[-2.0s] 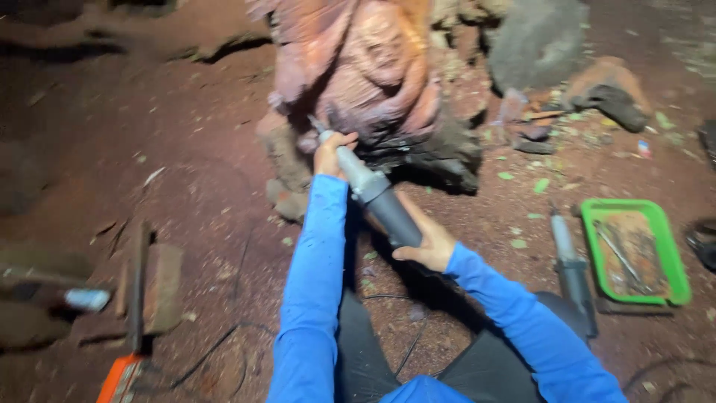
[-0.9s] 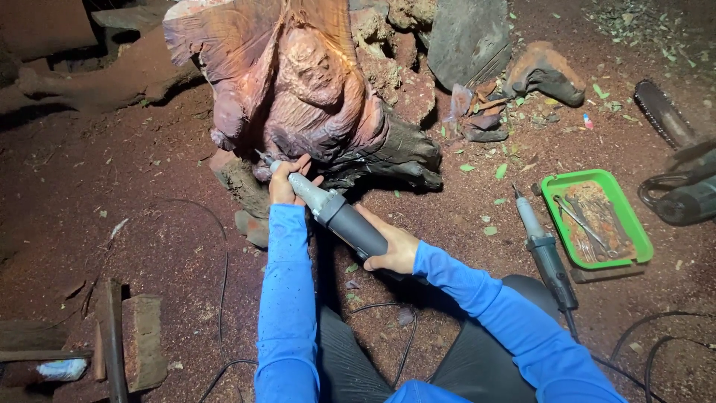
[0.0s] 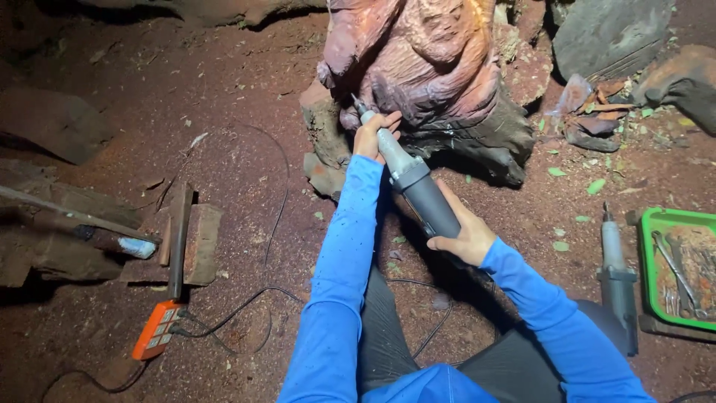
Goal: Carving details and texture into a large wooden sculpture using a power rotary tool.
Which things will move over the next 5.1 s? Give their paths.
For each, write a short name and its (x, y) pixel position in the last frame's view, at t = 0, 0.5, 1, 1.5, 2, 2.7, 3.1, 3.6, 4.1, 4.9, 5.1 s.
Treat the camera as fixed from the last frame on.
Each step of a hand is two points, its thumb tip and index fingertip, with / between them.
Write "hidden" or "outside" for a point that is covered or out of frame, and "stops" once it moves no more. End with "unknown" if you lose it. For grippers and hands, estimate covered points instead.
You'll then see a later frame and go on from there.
grey and black rotary die grinder: (413, 178) (412, 177) (412, 176) (410, 177) (413, 179) (411, 179) (415, 187) (412, 216) (416, 229) (403, 199) (405, 191)
left hand: (392, 121)/(391, 114) (392, 120)/(396, 114) (392, 120)/(394, 112) (392, 118)/(397, 116) (392, 120)/(396, 114) (392, 120)/(393, 115) (394, 130)/(394, 124) (406, 151)/(403, 156) (428, 171)/(427, 169) (395, 125)/(400, 130) (397, 118)/(394, 118)
right hand: (419, 242)/(433, 176) (420, 241)/(433, 176) (420, 242)/(434, 176) (420, 242)/(434, 177) (420, 243)/(434, 176) (420, 242)/(434, 176) (429, 250)/(437, 186) (423, 276)/(423, 238) (412, 279)/(413, 269) (427, 276)/(433, 210) (421, 267)/(431, 203)

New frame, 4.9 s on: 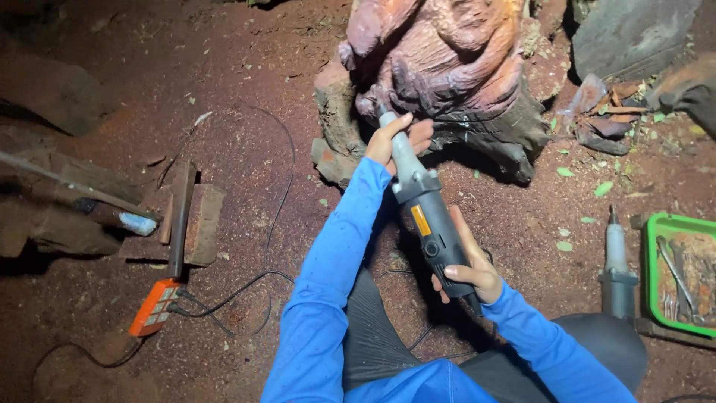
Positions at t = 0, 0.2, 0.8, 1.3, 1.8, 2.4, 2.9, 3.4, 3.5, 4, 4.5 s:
grey and black rotary die grinder: (418, 194) (420, 186) (412, 185) stops
left hand: (414, 117)/(417, 122) (416, 110)/(411, 110) (403, 118)/(398, 116) (400, 122)/(402, 112) (402, 119)/(405, 114) (401, 114)/(408, 112) (400, 114)/(407, 114) (399, 118)/(405, 110) stops
right hand: (443, 272)/(451, 206) (437, 264)/(450, 199) (429, 261)/(442, 196) (425, 262)/(437, 197) (423, 263)/(438, 198) (419, 264)/(437, 198) (419, 263)/(436, 198) (416, 266)/(434, 201) stops

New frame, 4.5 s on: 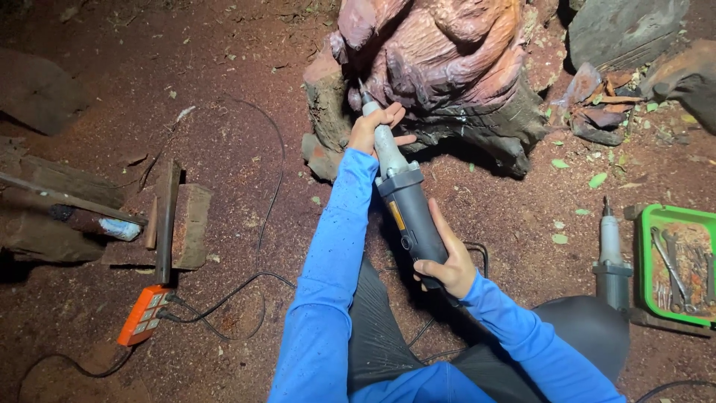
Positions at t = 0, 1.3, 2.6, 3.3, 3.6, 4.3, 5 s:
grey and black rotary die grinder: (402, 185) (403, 180) (404, 181) (404, 182) (404, 186) (416, 173) (418, 171)
left hand: (392, 118)/(397, 105) (396, 111)/(396, 104) (396, 112)/(396, 108) (398, 113)/(398, 110) (398, 118)/(401, 114) (408, 103)/(410, 93) (404, 103)/(408, 94)
right hand: (413, 270)/(429, 205) (417, 260)/(433, 195) (417, 262)/(434, 197) (416, 265)/(434, 198) (421, 267)/(435, 200) (427, 244)/(445, 180) (426, 243)/(444, 179)

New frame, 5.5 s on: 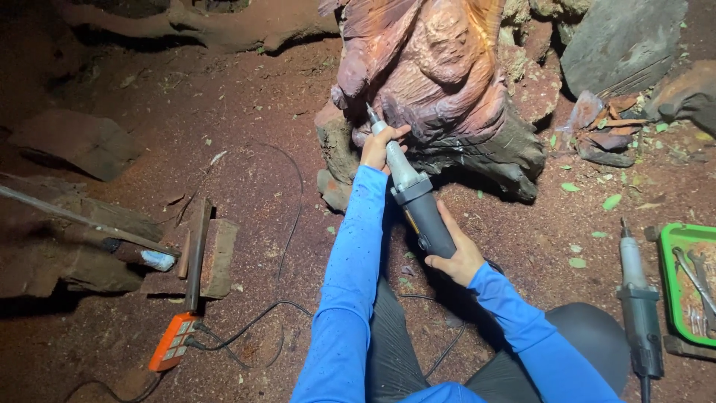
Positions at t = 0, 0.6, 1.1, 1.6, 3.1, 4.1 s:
grey and black rotary die grinder: (414, 193) (411, 192) (411, 192) (412, 188) (414, 189) (434, 226)
left hand: (401, 134)/(402, 128) (397, 135)/(398, 129) (396, 135)/(400, 130) (399, 130)/(400, 127) (399, 133)/(404, 127) (422, 165)/(418, 170)
right hand: (424, 259)/(438, 200) (422, 257)/(436, 198) (425, 256)/(436, 197) (424, 254)/(437, 194) (430, 254)/(439, 194) (441, 291)/(444, 244)

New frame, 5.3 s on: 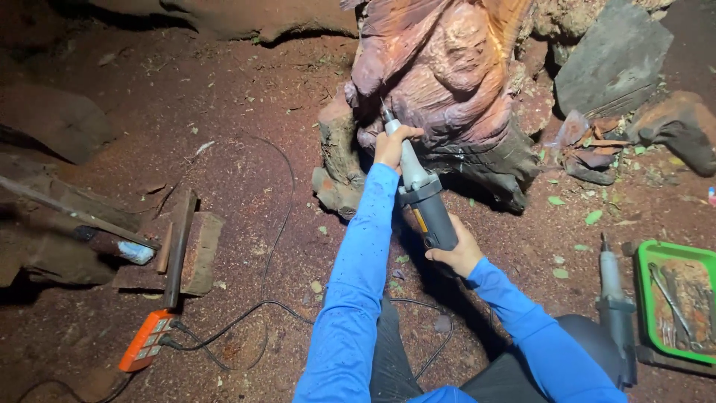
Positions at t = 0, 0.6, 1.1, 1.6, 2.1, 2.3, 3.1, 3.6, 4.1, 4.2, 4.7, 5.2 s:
left hand: (417, 130)/(412, 133) (411, 126)/(404, 129) (401, 131)/(402, 133) (398, 135)/(403, 133) (397, 136)/(402, 133) (396, 136)/(400, 133) (396, 135)/(397, 132) (396, 135)/(395, 136) stops

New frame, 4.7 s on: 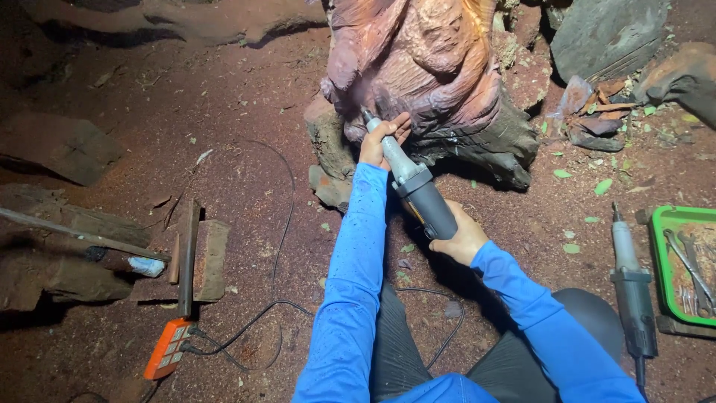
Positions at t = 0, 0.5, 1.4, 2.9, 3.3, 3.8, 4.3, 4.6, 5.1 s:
left hand: (397, 126)/(394, 130) (398, 126)/(393, 130) (398, 125)/(393, 127) (400, 124)/(404, 117) stops

